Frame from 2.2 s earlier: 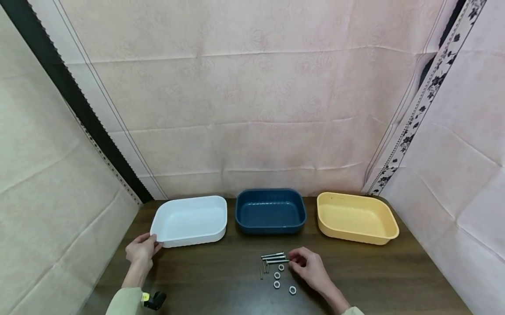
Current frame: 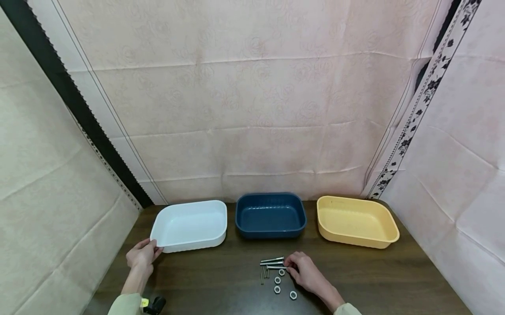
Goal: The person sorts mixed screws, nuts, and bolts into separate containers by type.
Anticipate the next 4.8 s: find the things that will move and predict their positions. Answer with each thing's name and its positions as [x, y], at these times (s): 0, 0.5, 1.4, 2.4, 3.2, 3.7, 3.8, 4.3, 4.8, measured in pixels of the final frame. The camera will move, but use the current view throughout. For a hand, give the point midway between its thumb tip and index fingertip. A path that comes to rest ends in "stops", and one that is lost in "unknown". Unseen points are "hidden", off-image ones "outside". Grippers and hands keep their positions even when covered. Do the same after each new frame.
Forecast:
long silver bolt: [279, 268] [278, 268] [266, 255] [235, 238] [215, 231] [210, 229] [210, 229] [207, 229] [205, 229]
right hand: [283, 269] [284, 268] [274, 256] [242, 240] [223, 232] [217, 231] [217, 231] [213, 231] [211, 231]

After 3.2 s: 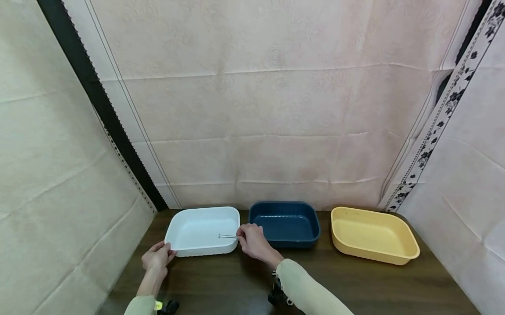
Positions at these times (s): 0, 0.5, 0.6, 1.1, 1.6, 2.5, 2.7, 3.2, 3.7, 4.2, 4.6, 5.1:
long silver bolt: [229, 236] [224, 234] [223, 234] [220, 234] [219, 234] [219, 244] stops
right hand: [236, 238] [231, 236] [230, 236] [227, 236] [225, 236] [224, 231] [230, 232] [256, 246] [279, 254] [288, 262] [290, 269] [290, 272]

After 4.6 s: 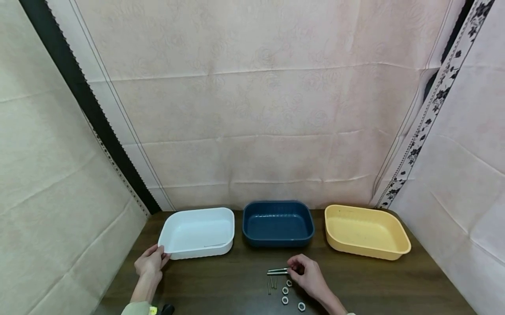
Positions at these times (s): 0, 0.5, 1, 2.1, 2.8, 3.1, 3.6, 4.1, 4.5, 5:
long silver bolt: [279, 270] [278, 269] [278, 264] [274, 263] [265, 252] [260, 249] [250, 245] [240, 243] [233, 240] [225, 238]
right hand: [286, 268] [286, 271] [283, 274] [281, 265] [270, 255] [266, 251] [256, 247] [245, 244] [238, 242] [230, 239]

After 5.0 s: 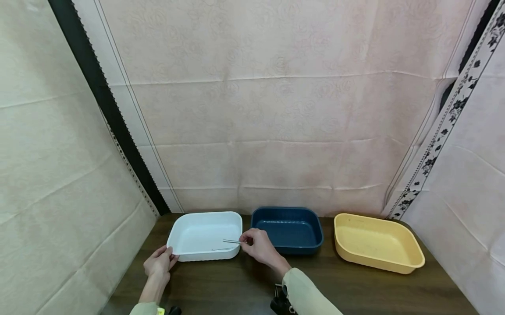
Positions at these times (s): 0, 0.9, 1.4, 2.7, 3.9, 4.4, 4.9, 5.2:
long silver bolt: [234, 242] [223, 238] [219, 238] [225, 248] stops
right hand: [238, 243] [227, 240] [223, 239] [227, 232] [265, 244] [276, 254] [286, 266] [287, 271]

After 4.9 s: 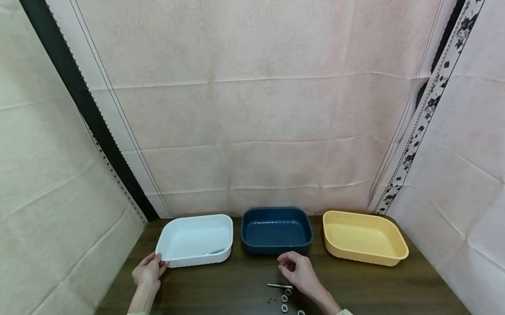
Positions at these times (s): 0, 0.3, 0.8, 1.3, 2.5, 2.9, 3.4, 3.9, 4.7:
long silver bolt: [279, 286] [279, 286] [279, 286] [279, 286] [277, 285] [277, 286] [273, 278] [264, 268] [246, 256]
right hand: [276, 264] [278, 269] [277, 277] [276, 281] [274, 287] [274, 288] [271, 280] [262, 269] [244, 257]

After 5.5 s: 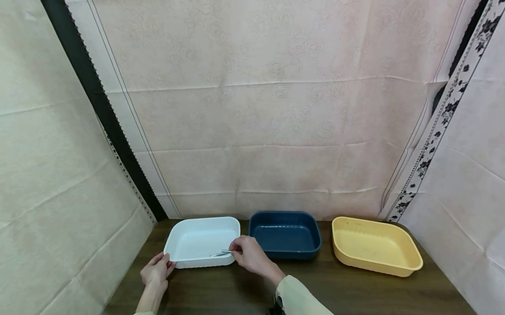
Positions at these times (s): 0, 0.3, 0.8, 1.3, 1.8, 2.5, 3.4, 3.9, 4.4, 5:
long silver bolt: [230, 251] [223, 247] [218, 247] [216, 248] [215, 249] [224, 247] stops
right hand: [229, 252] [222, 248] [217, 248] [215, 248] [213, 249] [229, 239] [271, 248] [292, 251] [301, 253] [306, 256]

